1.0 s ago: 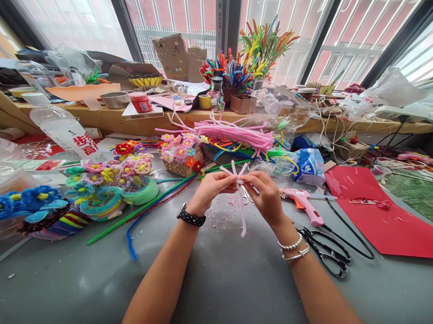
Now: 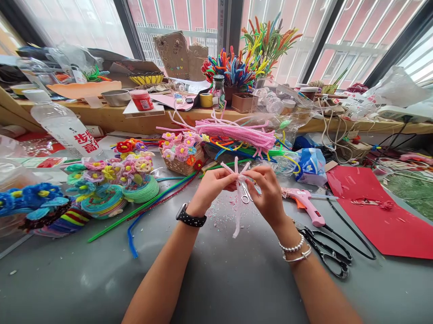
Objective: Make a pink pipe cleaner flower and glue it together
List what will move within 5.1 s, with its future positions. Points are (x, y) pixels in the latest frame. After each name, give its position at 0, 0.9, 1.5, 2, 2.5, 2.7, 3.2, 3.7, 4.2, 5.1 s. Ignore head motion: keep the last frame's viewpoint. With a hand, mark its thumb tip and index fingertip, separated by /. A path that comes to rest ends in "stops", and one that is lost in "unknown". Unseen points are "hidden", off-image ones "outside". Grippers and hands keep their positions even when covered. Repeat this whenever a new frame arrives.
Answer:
pink pipe cleaner flower: (237, 177) (243, 176) (240, 175) (241, 175) (243, 173) (244, 172) (242, 174) (241, 176) (237, 175) (246, 170)
left hand: (242, 176)/(237, 182) (243, 178)/(243, 180) (244, 174)/(241, 180) (243, 175)/(242, 179) (244, 176)/(244, 176) (246, 175)/(244, 176) (244, 172)/(243, 178) (243, 173)/(243, 177) (240, 173)/(236, 175) (249, 185)/(250, 170)
right hand: (250, 181)/(243, 175) (246, 178)/(246, 185) (249, 182)/(241, 175) (247, 181)/(245, 181) (250, 178)/(250, 184) (253, 176)/(251, 181) (249, 176)/(245, 180) (247, 177)/(243, 184) (246, 177)/(245, 181) (256, 171)/(256, 171)

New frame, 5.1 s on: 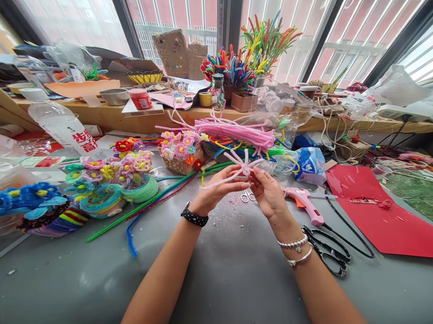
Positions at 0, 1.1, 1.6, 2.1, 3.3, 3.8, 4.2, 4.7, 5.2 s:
left hand: (248, 184)/(249, 169) (238, 170)/(239, 171) (242, 172)/(245, 173) (240, 170)/(242, 173) (240, 170)/(242, 175) (240, 170)/(242, 173) (242, 172)/(242, 176) (237, 169)/(236, 174) (243, 173)/(241, 179)
right hand: (255, 170)/(255, 170) (247, 179)/(247, 173) (253, 175)/(254, 174) (249, 175)/(250, 174) (249, 182)/(240, 176) (248, 175)/(247, 174) (247, 175)/(245, 181) (248, 176)/(244, 175) (248, 180)/(244, 179)

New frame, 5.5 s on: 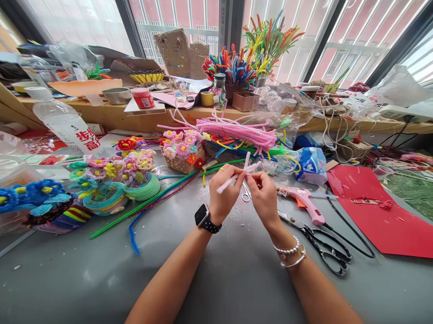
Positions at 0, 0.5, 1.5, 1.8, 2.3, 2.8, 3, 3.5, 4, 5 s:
pink pipe cleaner flower: (244, 173) (236, 167) (242, 173) (243, 171) (242, 172) (240, 171) (237, 173) (243, 173) (244, 181) (244, 174)
left hand: (244, 174)/(244, 177) (235, 166)/(234, 172) (242, 173)/(242, 179) (243, 171)/(242, 177) (242, 169)/(241, 175) (239, 169)/(239, 173) (238, 169)/(238, 172) (247, 175)/(242, 173) (251, 185)/(243, 181) (246, 176)/(245, 180)
right hand: (248, 176)/(249, 181) (249, 176)/(248, 170) (245, 177)/(246, 181) (248, 176)/(245, 176) (247, 174)/(244, 176) (251, 171)/(246, 174) (257, 170)/(251, 165) (250, 172)/(249, 175) (251, 173)/(251, 173) (257, 169)/(249, 174)

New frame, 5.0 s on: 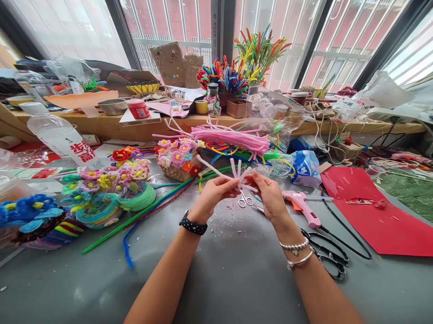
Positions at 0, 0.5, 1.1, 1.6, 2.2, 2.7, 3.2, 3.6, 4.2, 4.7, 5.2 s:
left hand: (240, 182)/(239, 187) (238, 179)/(240, 180) (237, 179)/(238, 178) (236, 179)/(236, 178) (235, 179)/(235, 178) (239, 181)/(237, 179) (236, 181)/(234, 180) (237, 181)/(234, 181) (238, 183)/(240, 183) (241, 185)/(246, 185) (242, 184)/(241, 189)
right hand: (251, 176)/(244, 180) (248, 181)/(245, 180) (248, 180)/(248, 177) (248, 183)/(241, 176) (244, 184)/(238, 179) (245, 179)/(241, 183) (249, 186)/(240, 181) (244, 186)/(240, 184) stops

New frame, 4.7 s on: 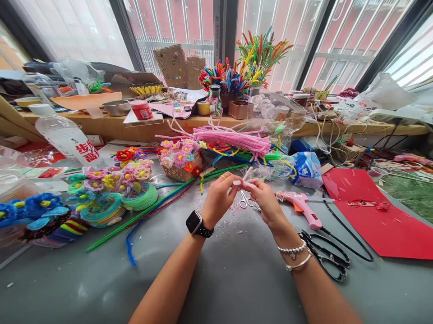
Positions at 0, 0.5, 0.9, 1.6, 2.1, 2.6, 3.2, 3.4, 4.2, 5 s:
left hand: (242, 185)/(248, 185) (243, 185)/(242, 189) (244, 183)/(243, 187) (242, 181)/(239, 186) (241, 181)/(241, 186) (242, 183)/(240, 187) (242, 186)/(239, 190) (241, 184)/(238, 189) (241, 186)/(242, 186) (239, 182)/(241, 183)
right hand: (245, 185)/(246, 187) (243, 186)/(245, 189) (244, 182)/(247, 188) (243, 184)/(240, 186) (245, 182)/(245, 183) (245, 181)/(245, 183) (249, 180)/(245, 180) (253, 179)/(251, 178) (252, 180)/(251, 181) (250, 180)/(248, 176)

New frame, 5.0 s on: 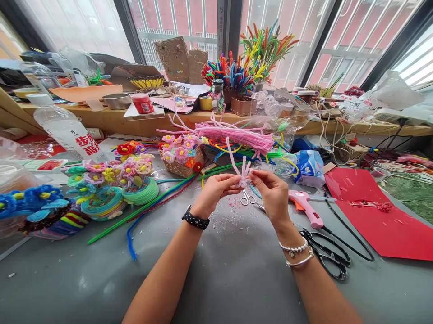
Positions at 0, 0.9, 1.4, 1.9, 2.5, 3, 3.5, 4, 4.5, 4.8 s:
right hand: (253, 177)/(250, 173) (249, 180)/(245, 174) (249, 178)/(246, 180) (247, 180)/(248, 184) (249, 176)/(248, 182) (251, 176)/(251, 178) (248, 178)/(250, 182) (251, 177)/(250, 177) (253, 175)/(251, 172) (253, 179)/(245, 175)

